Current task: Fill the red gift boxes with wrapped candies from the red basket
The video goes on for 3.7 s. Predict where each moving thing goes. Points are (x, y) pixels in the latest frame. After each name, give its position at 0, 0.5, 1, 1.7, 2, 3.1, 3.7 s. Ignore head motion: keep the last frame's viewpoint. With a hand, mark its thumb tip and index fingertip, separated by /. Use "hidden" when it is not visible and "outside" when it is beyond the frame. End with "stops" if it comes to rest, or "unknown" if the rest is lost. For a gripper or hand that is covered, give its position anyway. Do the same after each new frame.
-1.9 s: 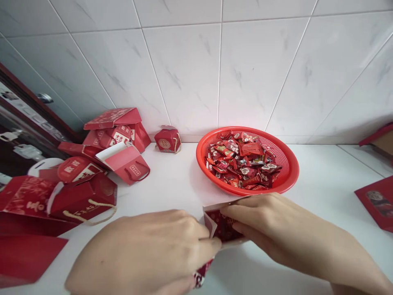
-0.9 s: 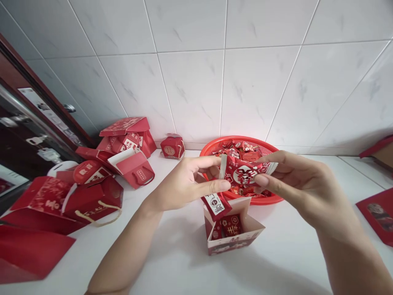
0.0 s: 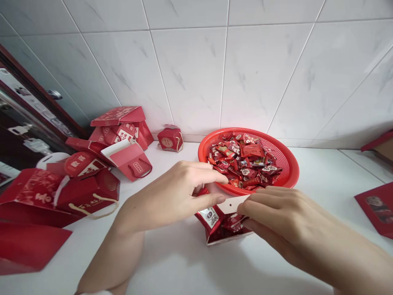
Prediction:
gift box with cartoon wedding couple: (228, 224) (228, 221) (235, 235) (235, 235) (234, 225) (238, 220) (240, 217)
large red candy packet with white ends: (234, 222) (228, 226) (230, 242) hidden hidden hidden hidden
red candy packet with black-printed white label: (209, 217) (185, 223) (195, 232) (200, 232) (202, 224) (203, 222) (213, 198)
left hand: (224, 192)/(228, 192) (217, 216)/(204, 216) (227, 205)/(211, 225) (228, 205)/(210, 227) (229, 197)/(215, 217) (232, 197)/(220, 217) (231, 164)/(230, 170)
right hand: (251, 215)/(251, 234) (258, 219)/(250, 245) (251, 237)/(248, 260) (224, 240)/(234, 255) (223, 227)/(235, 240) unknown

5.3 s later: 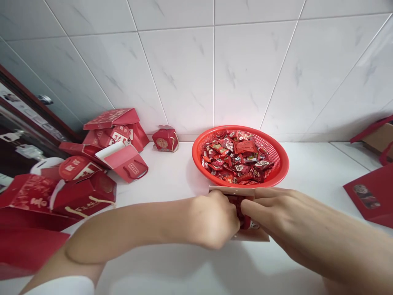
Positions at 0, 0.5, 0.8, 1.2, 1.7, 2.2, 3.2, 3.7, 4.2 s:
gift box with cartoon wedding couple: (241, 216) (236, 209) (234, 208) (236, 208) (235, 207) (230, 205) (238, 190) (238, 193) (376, 173)
red candy packet with black-printed white label: (247, 223) (237, 213) (235, 211) (234, 206) (234, 206) hidden hidden hidden hidden
right hand: (261, 217)/(253, 235) (252, 200)/(241, 214) (250, 201)/(246, 222) (259, 190)/(243, 192) (260, 217)/(265, 199) (251, 186)/(269, 197) (253, 159)/(247, 156) (249, 158)/(247, 164) outside

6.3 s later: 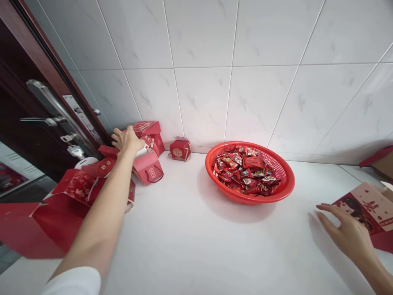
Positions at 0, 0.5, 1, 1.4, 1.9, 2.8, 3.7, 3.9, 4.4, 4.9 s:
red floral gift box with Chinese characters: (144, 131) (144, 110) (209, 227) (236, 220) (233, 217) (239, 220) (237, 229) stops
left hand: (156, 135)/(135, 134) (134, 97)/(124, 111) (217, 172)/(205, 180) (245, 187)/(246, 188) (242, 186)/(247, 182) (227, 199)/(235, 210) (232, 171)/(234, 173) (220, 158)/(225, 156) (226, 166)/(230, 157) (240, 156)/(239, 153)
right hand: (317, 209)/(315, 208) (317, 210)/(313, 206) (316, 203)/(310, 198) (258, 184)/(253, 185) (244, 193)/(243, 196) (259, 206)/(255, 213) (264, 209)/(261, 220) (269, 185)/(264, 190) (260, 179)/(253, 178) (267, 173)/(261, 172)

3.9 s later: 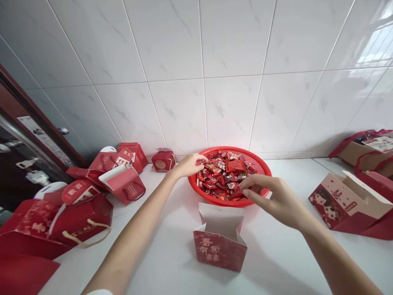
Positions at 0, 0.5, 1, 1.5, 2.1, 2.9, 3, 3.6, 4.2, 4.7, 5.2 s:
dark red candy with round white logo: hidden (238, 179) (239, 177) (227, 167) (227, 172) (240, 172) stops
red candy with rectangular cream label: hidden hidden hidden hidden hidden hidden hidden (219, 180) (223, 165) (227, 169) (225, 174)
left hand: (202, 166)/(208, 163) (210, 173)/(214, 164) (220, 162)/(220, 159) (223, 169)/(222, 161) (225, 174)/(226, 167) (210, 185)/(218, 176) (209, 188)/(217, 178) (219, 173)/(222, 173) (222, 170)/(219, 166) (222, 176)/(224, 173) (226, 177)/(228, 172)
right hand: (244, 189)/(241, 195) (240, 183)/(234, 183) (246, 176)/(241, 176) (228, 171)/(231, 174) (236, 171)/(234, 165) (239, 166)/(243, 169) (239, 166)/(242, 169) (238, 166)/(241, 170) (237, 166)/(242, 170) (234, 167)/(238, 167) (230, 174)/(234, 167)

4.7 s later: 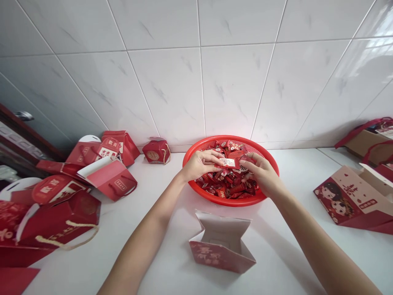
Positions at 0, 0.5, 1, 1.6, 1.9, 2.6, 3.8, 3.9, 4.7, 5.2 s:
red candy with rectangular cream label: (228, 162) (226, 168) (225, 154) (229, 159) (228, 161) (229, 161) (227, 167) (228, 167) (225, 157) (223, 153)
left hand: (223, 171)/(224, 167) (227, 172)/(229, 166) (232, 160)/(227, 156) (235, 165)/(233, 162) (235, 170)/(231, 162) (231, 159)/(229, 160) (235, 172)/(230, 169) (233, 165)/(229, 168) (223, 156)/(222, 154) (220, 153)/(220, 150)
right hand: (237, 161)/(241, 159) (233, 168)/(237, 160) (234, 163)/(233, 161) (233, 169)/(233, 167) (233, 166)/(240, 167) (237, 162)/(239, 162) (233, 172)/(237, 169) (233, 171)/(237, 169) (241, 158)/(241, 158) (240, 160)/(243, 158)

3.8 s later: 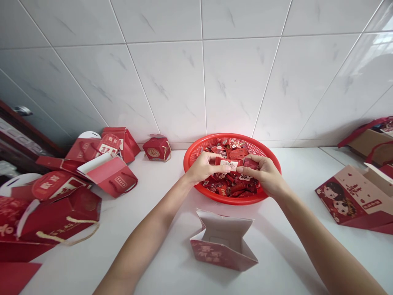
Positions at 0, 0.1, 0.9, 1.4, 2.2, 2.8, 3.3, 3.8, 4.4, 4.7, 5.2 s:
dark red candy with round white logo: (246, 172) (246, 172) (246, 162) (242, 161) (240, 164) (244, 162) (244, 163) (245, 163) (246, 162) stops
red candy with rectangular cream label: (228, 166) (230, 165) (226, 154) (225, 151) (231, 156) (236, 154) (235, 156) (236, 156) stops
left hand: (237, 170)/(232, 168) (235, 163)/(230, 166) (225, 153)/(224, 152) (222, 150)/(222, 148) (225, 152)/(226, 151) (199, 171)/(202, 170) (208, 173)/(207, 167) (221, 161)/(217, 158) (219, 170)/(222, 161) (224, 162)/(217, 162) (223, 156)/(213, 160)
right hand: (235, 170)/(239, 167) (235, 169)/(239, 167) (243, 156)/(243, 156) (242, 158)/(245, 156) (240, 161)/(243, 156) (245, 157)/(248, 158) (244, 157)/(247, 158) (246, 156)/(249, 159) stops

